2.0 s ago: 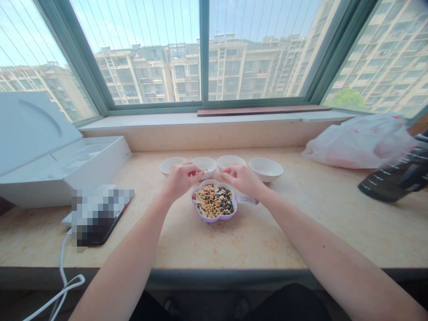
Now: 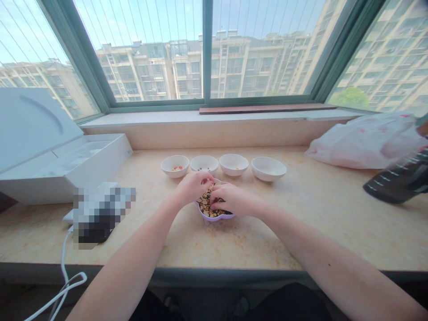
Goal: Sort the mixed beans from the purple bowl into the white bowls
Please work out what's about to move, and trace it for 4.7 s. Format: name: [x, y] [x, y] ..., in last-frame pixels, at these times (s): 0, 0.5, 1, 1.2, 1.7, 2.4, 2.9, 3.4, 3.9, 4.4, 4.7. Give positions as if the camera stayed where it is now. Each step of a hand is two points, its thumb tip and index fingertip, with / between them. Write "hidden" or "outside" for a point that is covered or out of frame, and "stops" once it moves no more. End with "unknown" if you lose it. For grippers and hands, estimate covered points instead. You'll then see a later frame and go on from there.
pale flat bean: hidden hidden hidden hidden hidden [214, 197] [215, 184] [224, 170] [235, 157] [238, 162] hidden
left hand: [210, 182]/[215, 186] [210, 182]/[215, 186] [210, 182]/[215, 186] [210, 182]/[214, 186] [209, 182]/[214, 185] [211, 181]/[214, 184] [209, 180]/[212, 184] [210, 181]/[211, 184] [209, 182]/[210, 186] [207, 186]/[209, 190] [207, 189]/[207, 194]
right hand: [214, 206]/[213, 212] [215, 208]/[215, 213] [216, 204]/[215, 209] [216, 202]/[215, 206] [215, 195]/[215, 196] [215, 199]/[215, 203] [215, 184]/[217, 186] [224, 168]/[226, 171] [235, 156]/[236, 163] [238, 161]/[238, 163] [240, 164]/[237, 165]

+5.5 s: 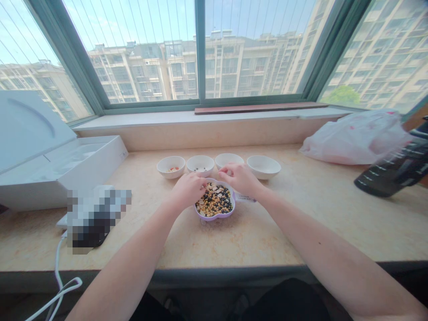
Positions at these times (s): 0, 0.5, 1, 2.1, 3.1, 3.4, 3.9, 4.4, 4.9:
small yellow bean: hidden [209, 187] [214, 178] [209, 172] [176, 166] hidden hidden hidden hidden
left hand: [202, 188]/[205, 192] [207, 189]/[208, 194] [216, 179]/[214, 180] [210, 174]/[212, 171] [176, 163]/[178, 163] [171, 165]/[172, 164] [188, 170]/[192, 170] [201, 177]/[204, 179] [201, 179]/[205, 181]
right hand: [220, 173]/[219, 177] [219, 176]/[217, 180] [219, 176]/[218, 180] [218, 176]/[217, 181] [218, 178]/[217, 183] [216, 183]/[215, 187] [212, 197]/[209, 199] [212, 198]/[210, 199] [214, 199]/[214, 202]

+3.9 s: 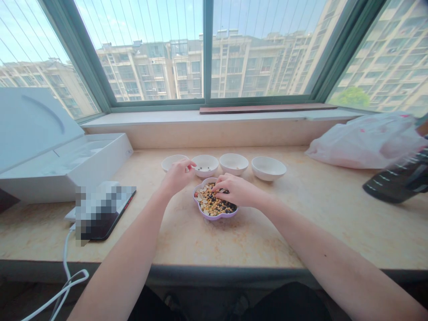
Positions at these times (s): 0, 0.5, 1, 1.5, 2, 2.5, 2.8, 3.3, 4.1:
pale flat bean: hidden hidden hidden hidden [214, 195] [217, 179] [219, 175] [219, 173] [227, 169]
left hand: [192, 169]/[196, 169] [206, 177]/[208, 179] [206, 178]/[209, 180] stops
right hand: [216, 196]/[213, 198] [215, 198]/[214, 198] [218, 199]/[217, 202] [218, 197]/[219, 202] [214, 193]/[219, 199] [217, 176]/[225, 182] [219, 172]/[222, 175] [221, 170]/[222, 172] [227, 158]/[231, 172]

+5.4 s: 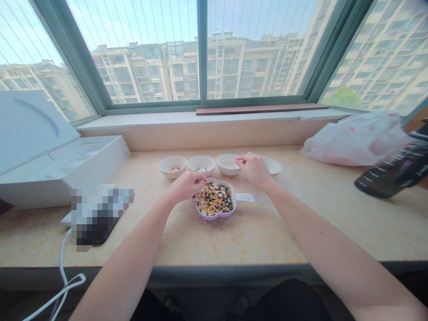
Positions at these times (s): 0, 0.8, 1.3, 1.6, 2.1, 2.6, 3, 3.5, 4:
small pale bean: hidden hidden [205, 188] [210, 172] [202, 167] [199, 163] [203, 164] [203, 167] [213, 182]
left hand: [205, 185]/[207, 188] [203, 194]/[203, 198] [206, 189]/[205, 193] [212, 172]/[209, 176] [199, 160]/[192, 166] [200, 161]/[195, 163] [204, 168]/[206, 165] [206, 166]/[203, 169] [213, 182]/[215, 183]
right hand: [237, 161]/[235, 163] [228, 168]/[226, 169] [225, 169]/[224, 171] [223, 171]/[221, 173] [221, 174]/[220, 177] stops

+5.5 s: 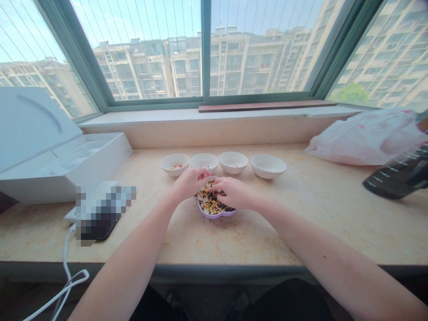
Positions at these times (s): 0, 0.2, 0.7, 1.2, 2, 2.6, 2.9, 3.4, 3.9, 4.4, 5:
pale flat bean: hidden hidden [214, 192] [229, 162] [227, 166] [217, 179] [217, 178] [237, 162] hidden hidden hidden
left hand: [210, 179]/[212, 182] [211, 181]/[214, 183] [212, 180]/[215, 184] [211, 180]/[213, 184] [210, 180]/[212, 184] [210, 181]/[213, 184] [210, 182]/[212, 185] [205, 190]/[207, 194] [201, 192]/[204, 198] [201, 202]/[201, 202] [195, 197]/[200, 198]
right hand: [219, 196]/[211, 201] [216, 197]/[214, 203] [216, 192]/[214, 195] [227, 156]/[229, 171] [225, 161]/[229, 175] [215, 178]/[222, 181] [216, 176]/[220, 180] [238, 162]/[235, 164] [233, 165]/[229, 166] [218, 182]/[215, 186] [218, 185]/[216, 189]

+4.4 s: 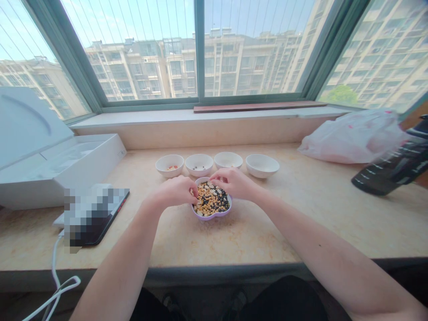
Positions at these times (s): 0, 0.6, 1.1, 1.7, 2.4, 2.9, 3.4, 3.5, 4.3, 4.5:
small yellow bean: hidden hidden [202, 184] [195, 160] [199, 162] [202, 170] [199, 168] [191, 164] hidden hidden
left hand: [196, 203]/[196, 203] [190, 198]/[195, 199] [202, 186]/[203, 185] [197, 163]/[193, 157] [201, 164]/[202, 166] [203, 169]/[204, 171] [198, 166]/[200, 167] [192, 163]/[193, 164] [173, 162]/[175, 159] [185, 168]/[189, 166]

